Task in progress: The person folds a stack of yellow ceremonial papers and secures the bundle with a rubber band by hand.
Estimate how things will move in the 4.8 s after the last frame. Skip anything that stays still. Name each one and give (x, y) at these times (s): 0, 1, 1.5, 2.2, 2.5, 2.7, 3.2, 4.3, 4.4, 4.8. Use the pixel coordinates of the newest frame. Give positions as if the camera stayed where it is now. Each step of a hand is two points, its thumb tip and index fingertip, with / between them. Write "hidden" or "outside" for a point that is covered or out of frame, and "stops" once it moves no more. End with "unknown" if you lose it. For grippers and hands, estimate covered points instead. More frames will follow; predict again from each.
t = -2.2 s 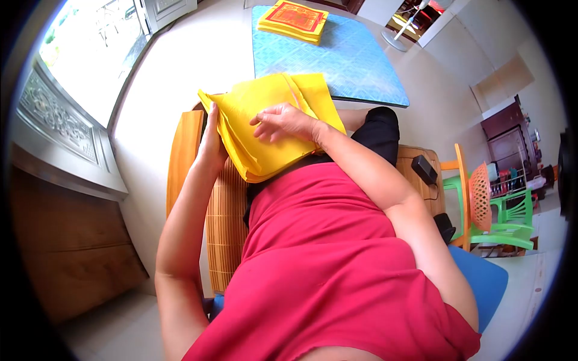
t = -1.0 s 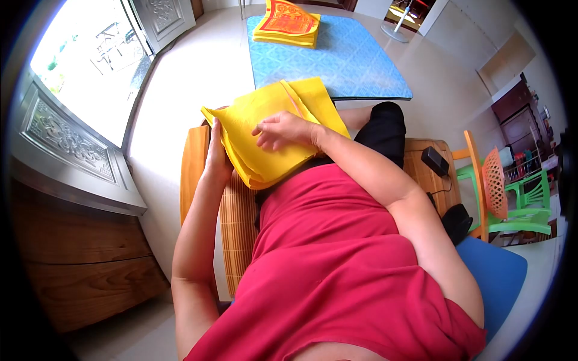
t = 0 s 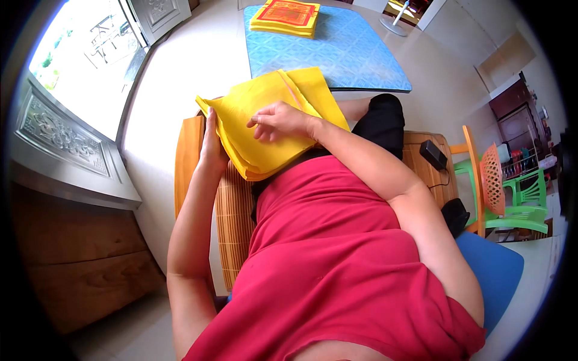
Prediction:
stack of plain yellow papers: (271, 122) (269, 125) (266, 125) (257, 124) (265, 123) stops

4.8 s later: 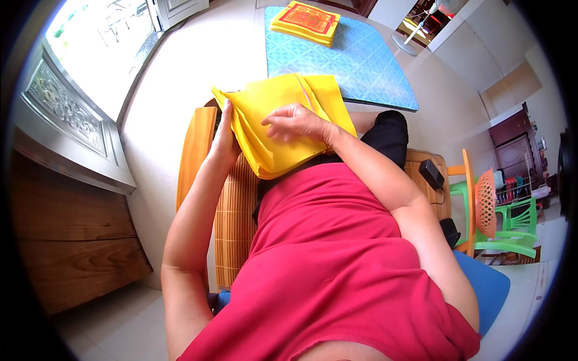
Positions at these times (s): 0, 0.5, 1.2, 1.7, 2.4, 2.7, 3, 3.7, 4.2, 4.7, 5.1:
stack of plain yellow papers: (284, 124) (281, 124) (279, 122) (279, 123) (274, 124) (271, 124) (272, 124) (271, 123) (270, 124) (266, 125) (262, 125)
left hand: (227, 102)/(244, 100) (226, 102)/(246, 105) (226, 104)/(247, 108) (226, 104)/(246, 108) (225, 104)/(246, 112) (224, 103)/(246, 113) unknown

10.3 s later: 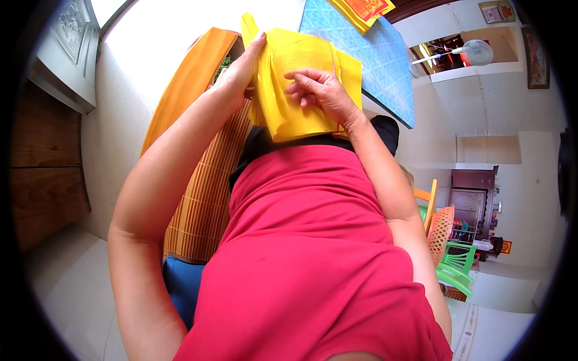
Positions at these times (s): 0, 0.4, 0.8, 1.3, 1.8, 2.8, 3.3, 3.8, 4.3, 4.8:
stack of plain yellow papers: (300, 83) (299, 83) (298, 83) (295, 81) (291, 80) (289, 81) stops

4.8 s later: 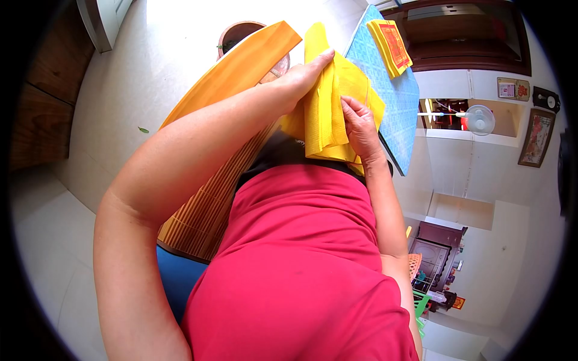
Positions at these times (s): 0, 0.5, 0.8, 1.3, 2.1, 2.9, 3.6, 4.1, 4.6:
stack of plain yellow papers: (332, 103) (333, 103) (332, 103) (332, 104) (333, 103) (338, 105) (347, 110) stops

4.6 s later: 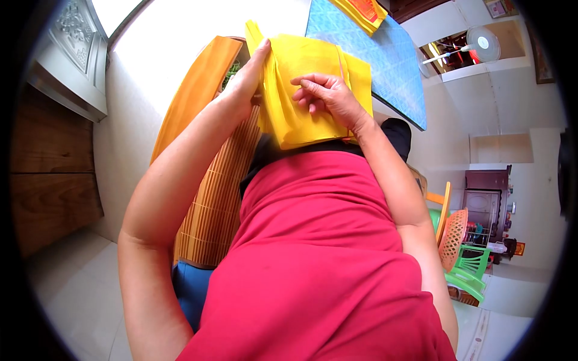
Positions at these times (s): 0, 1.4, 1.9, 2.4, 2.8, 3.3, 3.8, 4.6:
stack of plain yellow papers: (311, 90) (299, 89) (295, 89) (295, 89) (295, 89) (295, 89) (295, 89) hidden

